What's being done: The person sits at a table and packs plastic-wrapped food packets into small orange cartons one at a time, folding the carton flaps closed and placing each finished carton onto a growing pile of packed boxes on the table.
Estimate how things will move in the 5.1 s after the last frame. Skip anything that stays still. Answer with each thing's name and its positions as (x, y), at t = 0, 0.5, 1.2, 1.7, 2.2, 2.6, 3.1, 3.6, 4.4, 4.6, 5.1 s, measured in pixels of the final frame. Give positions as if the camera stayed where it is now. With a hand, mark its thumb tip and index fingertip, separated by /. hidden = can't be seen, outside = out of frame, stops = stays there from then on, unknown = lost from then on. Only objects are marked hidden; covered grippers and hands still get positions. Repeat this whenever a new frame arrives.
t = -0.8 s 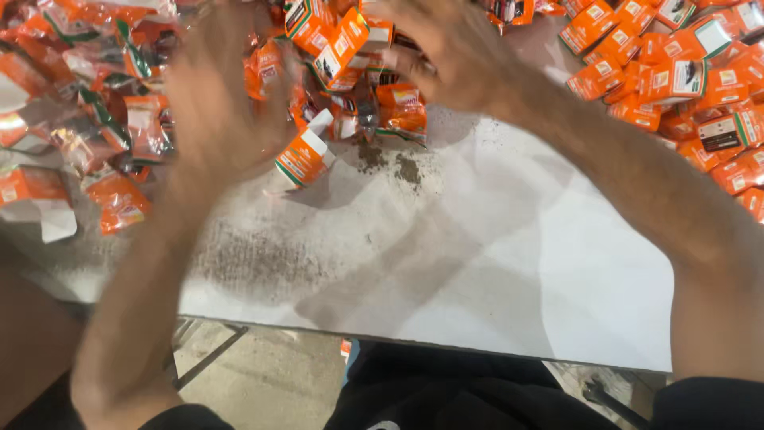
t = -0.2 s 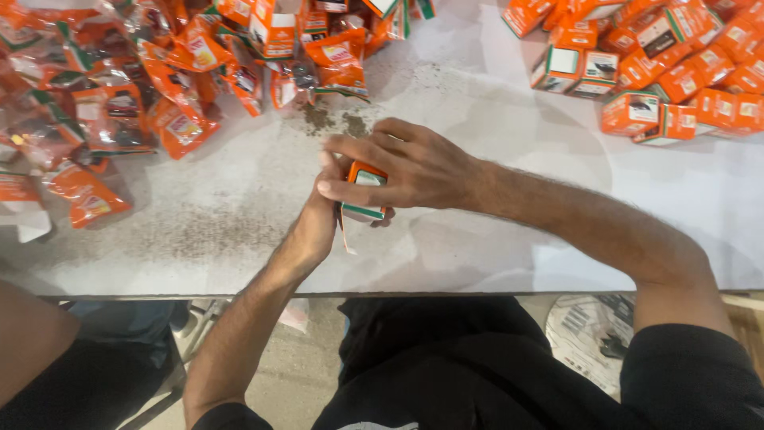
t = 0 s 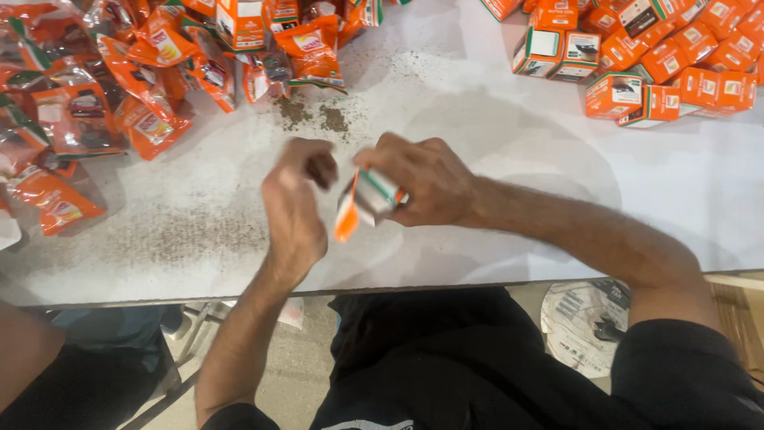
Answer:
small orange carton: (372, 197) (419, 158) (421, 164) (426, 149) (439, 156) (426, 151) (422, 144) (416, 152) (428, 160) stops
orange plastic food packet: (313, 53) (313, 53) (313, 53) (327, 63) (420, 152) (414, 159) (412, 151) hidden hidden hidden hidden
left hand: (300, 176)/(331, 154) (411, 168)/(397, 165) (394, 157)/(390, 146) (322, 84)/(336, 50) (420, 176)/(419, 160) (423, 168)/(422, 152) (424, 156)/(410, 146) (402, 143)/(391, 139) (426, 187)/(425, 160) (416, 179)/(418, 166) (409, 182)/(409, 179)
right hand: (368, 209)/(356, 158) (391, 189)/(407, 121) (424, 237)/(413, 120) (423, 181)/(426, 129) (429, 185)/(428, 142) (424, 191)/(427, 140) (421, 185)/(442, 109) (425, 186)/(425, 144) (430, 183)/(439, 154) (425, 182)/(438, 155) (425, 182)/(434, 150)

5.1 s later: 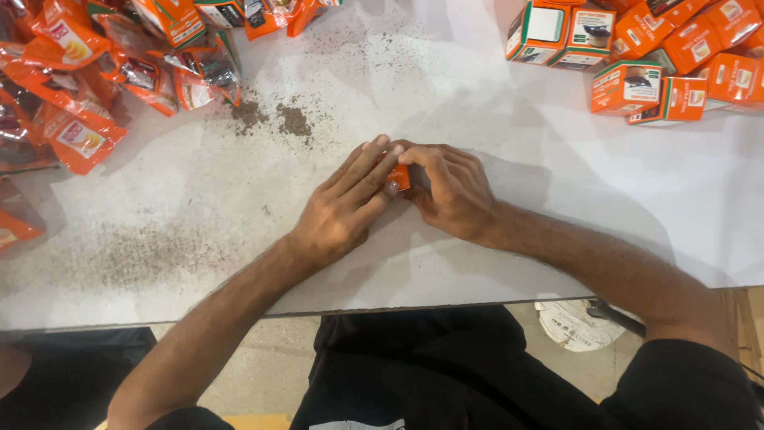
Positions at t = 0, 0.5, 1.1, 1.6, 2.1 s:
small orange carton: (398, 174) (505, 1) stops
small orange carton: hidden hidden (396, 145) (401, 158) (391, 131)
orange plastic food packet: (267, 17) (267, 17) (336, 95) (392, 159) (399, 146)
left hand: (380, 190)/(380, 188) (258, 11)/outside (264, 31)/outside (382, 180)/(388, 163) (400, 163)/(389, 139)
right hand: (399, 188)/(406, 157) (422, 110)/(449, 48) (394, 171)/(400, 112) (399, 178)/(396, 123) (402, 176)/(399, 123)

